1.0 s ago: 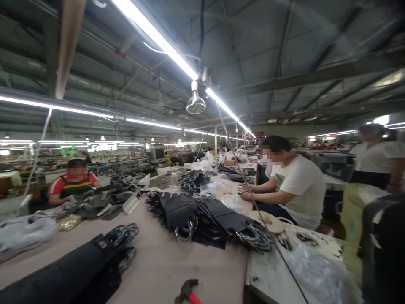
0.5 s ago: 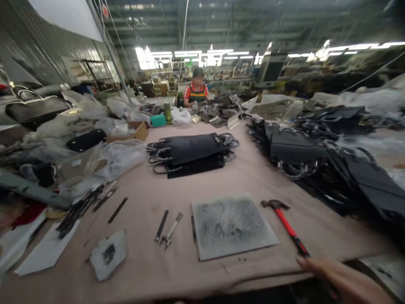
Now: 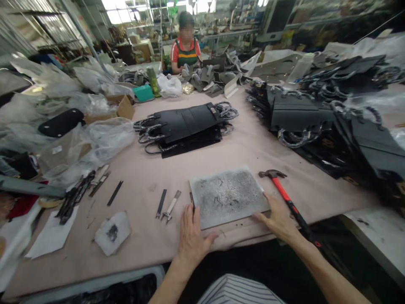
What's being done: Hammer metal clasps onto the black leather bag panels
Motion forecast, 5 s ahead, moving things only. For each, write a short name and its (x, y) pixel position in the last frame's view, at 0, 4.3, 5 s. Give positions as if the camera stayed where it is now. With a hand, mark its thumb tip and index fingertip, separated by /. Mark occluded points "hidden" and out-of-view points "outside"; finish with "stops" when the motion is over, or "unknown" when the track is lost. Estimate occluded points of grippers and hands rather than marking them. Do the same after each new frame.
black leather bag panel with handles: (187, 120) (189, 121) (198, 160)
worn gray punching board: (228, 197) (218, 190) (218, 193)
left hand: (211, 229)/(198, 207) (170, 144)/(165, 140) (171, 176)/(181, 169)
right hand: (254, 209)/(262, 192) (222, 195)/(224, 181) (247, 177)/(239, 172)

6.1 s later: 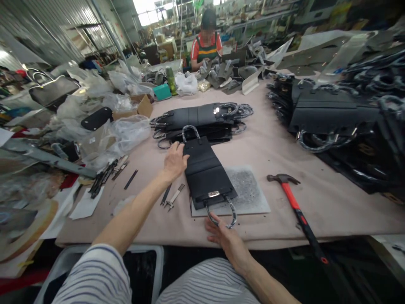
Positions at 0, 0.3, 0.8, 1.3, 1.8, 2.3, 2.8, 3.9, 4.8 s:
black leather bag panel with handles: (206, 171) (202, 171) (216, 172) stops
silver pronged punch tool: (175, 196) (175, 196) (175, 196) (175, 196) (175, 196) (175, 196) (173, 188) (189, 197) (189, 200)
left hand: (186, 156)/(184, 145) (199, 185)/(191, 174) (211, 189)/(207, 177) (210, 186)/(207, 176) (177, 186)/(179, 182) (171, 198)/(170, 195) (175, 195)/(173, 196) (197, 200)/(198, 200) (197, 202)/(198, 201)
right hand: (221, 222)/(210, 215) (226, 224)/(212, 226) (226, 231)/(227, 236) (230, 225)/(230, 230) (241, 223)/(248, 233) (225, 197)/(224, 188) (226, 196)/(225, 188) (215, 215)/(207, 209) (215, 215)/(207, 208)

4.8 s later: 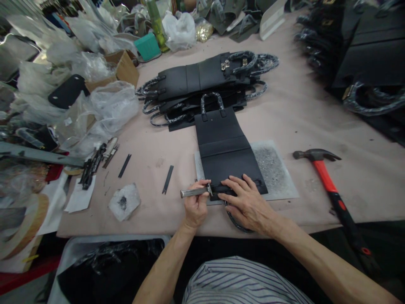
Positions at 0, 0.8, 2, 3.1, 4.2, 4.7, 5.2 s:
red-handled claw hammer: (333, 193) (333, 193) (333, 193) (333, 193) (329, 191) (340, 192) (275, 208)
silver pronged punch tool: (196, 192) (195, 191) (204, 190) (206, 190) (217, 189) (218, 188) (215, 191)
left hand: (206, 192)/(206, 190) (205, 192)/(206, 190) (210, 191)/(211, 189) (213, 192)/(215, 191) (217, 191)/(221, 188) stops
right hand: (229, 204)/(219, 197) (227, 203)/(216, 195) (225, 206)/(216, 197) (226, 208)/(217, 197) (321, 179)/(325, 181) (328, 210)/(321, 212) (278, 219)/(291, 224)

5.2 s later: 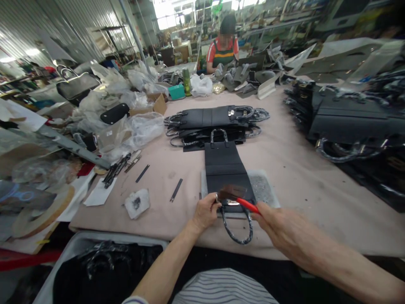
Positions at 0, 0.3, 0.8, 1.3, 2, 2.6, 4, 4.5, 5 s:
red-handled claw hammer: (256, 209) (298, 202) (310, 219) (310, 219) (310, 219) (310, 219) (306, 217) (345, 204) (337, 217)
silver pronged punch tool: (216, 198) (218, 197) (218, 196) (216, 188) (228, 188) (244, 190) (252, 195) (258, 194) (257, 195)
left hand: (216, 203)/(221, 200) (216, 202)/(221, 197) (219, 201)/(221, 198) (224, 192)/(224, 191) (235, 193)/(236, 191) (248, 197)/(250, 194) (252, 200)/(256, 197) (252, 200)/(256, 202) (252, 200)/(255, 203)
right hand: (255, 210)/(265, 218) (291, 196)/(294, 208) (247, 211)/(243, 198) (254, 214)/(249, 201) (262, 214)/(249, 205) (264, 218)/(251, 206) (303, 213)/(305, 213) (332, 205)/(330, 218) (352, 220)/(355, 236)

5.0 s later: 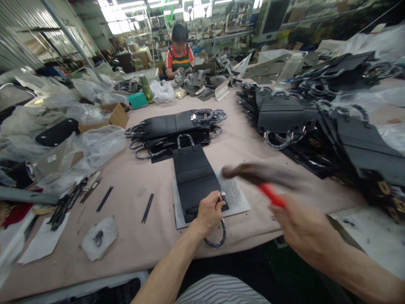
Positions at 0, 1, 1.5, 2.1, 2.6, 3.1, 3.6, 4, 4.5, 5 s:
red-handled claw hammer: (278, 203) (267, 198) stops
silver pronged punch tool: (223, 196) (187, 179) (163, 192) (162, 200) stops
left hand: (220, 202)/(223, 203) (197, 181)/(198, 183) (172, 201)/(172, 203) (196, 212)/(197, 213) (187, 217)/(196, 220) (183, 218)/(192, 213) (166, 203)/(160, 205) (162, 205)/(159, 209) (148, 206)/(143, 208) (151, 208)/(147, 211)
right hand: (282, 208)/(289, 219) (226, 206)/(220, 194) (224, 204)/(218, 198) (217, 206)/(211, 206) (219, 209)/(217, 213) (227, 209)/(215, 203) (218, 208)/(213, 202) stops

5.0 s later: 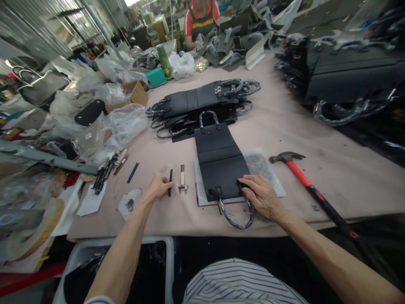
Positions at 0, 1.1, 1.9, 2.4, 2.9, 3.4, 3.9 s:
flat black notched punch: (170, 182) (210, 178) (214, 179) (216, 182) (217, 185) (220, 183) (224, 182)
left hand: (173, 184)/(169, 187) (217, 180)/(213, 178) (220, 184)/(220, 181) (221, 185)/(220, 183) (221, 186)/(221, 184) (223, 186)/(225, 183) (226, 186)/(229, 184)
right hand: (245, 188)/(238, 181) (236, 198)/(227, 192) (240, 198)/(230, 196) (240, 198)/(230, 196) (239, 198)/(231, 195) (240, 199)/(231, 195) (251, 191)/(243, 184)

